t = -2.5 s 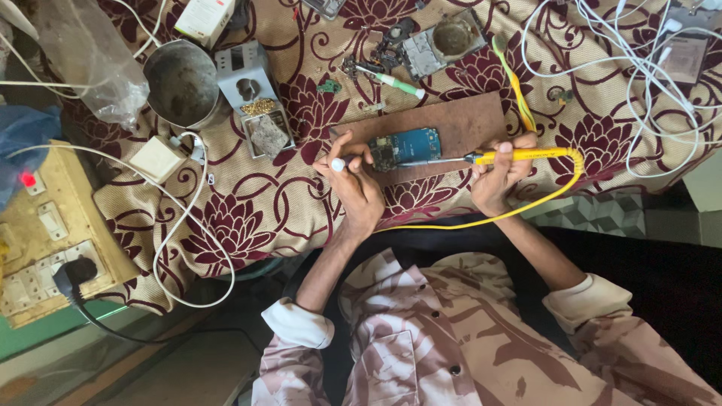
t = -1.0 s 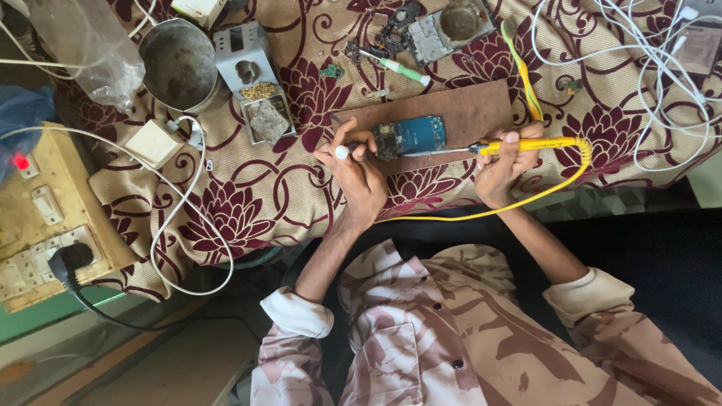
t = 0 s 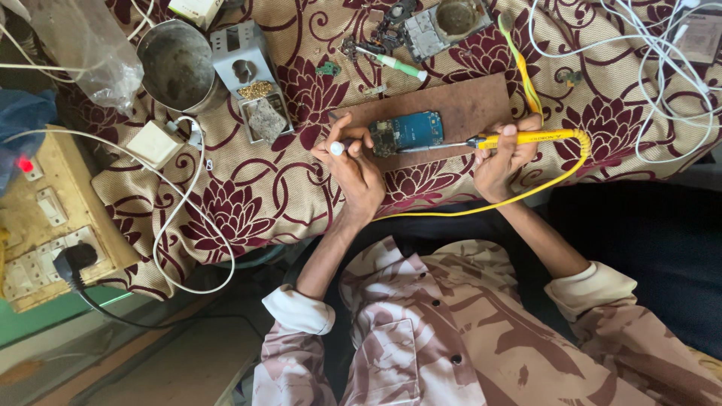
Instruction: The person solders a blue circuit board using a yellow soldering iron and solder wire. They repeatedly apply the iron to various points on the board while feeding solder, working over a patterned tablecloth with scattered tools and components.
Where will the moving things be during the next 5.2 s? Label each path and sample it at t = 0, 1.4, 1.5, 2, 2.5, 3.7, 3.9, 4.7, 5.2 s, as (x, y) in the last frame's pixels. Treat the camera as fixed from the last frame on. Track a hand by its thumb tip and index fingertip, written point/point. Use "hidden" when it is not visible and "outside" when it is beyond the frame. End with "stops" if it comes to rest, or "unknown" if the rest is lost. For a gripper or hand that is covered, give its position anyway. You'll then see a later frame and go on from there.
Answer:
yellow soldering iron: (489, 141) (454, 153) (449, 149) (456, 139) (521, 139) (504, 35) (489, 30) (519, 48) (509, 110)
white-capped screwdriver: (342, 147) (333, 150) (333, 148) (329, 143) (325, 144) (338, 138) (333, 137) (337, 138) (336, 143)
left hand: (351, 141)/(347, 115) (345, 145)/(340, 122) (342, 142)/(339, 119) (336, 139)/(338, 122) (335, 140)/(335, 127) (348, 134)/(350, 120) (344, 132)/(343, 119) (348, 133)/(351, 122) (347, 139)/(347, 127)
right hand: (510, 124)/(511, 132) (453, 139)/(470, 149) (449, 135)/(464, 146) (457, 130)/(473, 141) (531, 139)/(533, 137) (506, 20)/(506, 24) (495, 7)/(491, 23) (521, 55)/(531, 36) (541, 92)/(518, 92)

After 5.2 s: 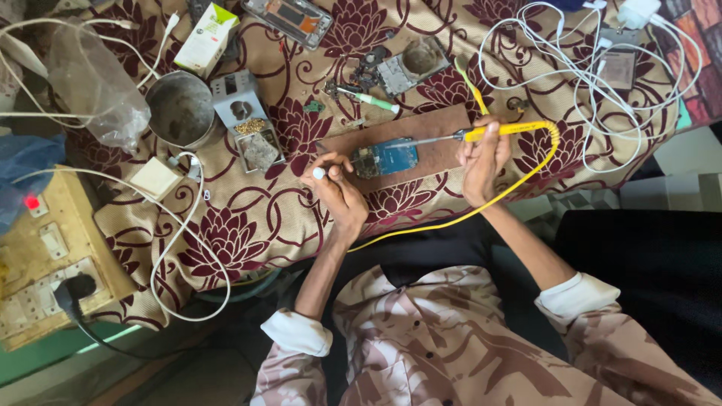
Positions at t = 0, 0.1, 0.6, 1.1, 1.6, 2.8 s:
yellow soldering iron: (475, 134) (470, 140) (456, 175) (452, 180) (450, 181) (494, 137)
right hand: (500, 117)/(481, 119) (492, 124)/(474, 126) (471, 171)/(461, 163) (461, 177)/(456, 171) (456, 176)/(454, 171) (500, 143)/(507, 134)

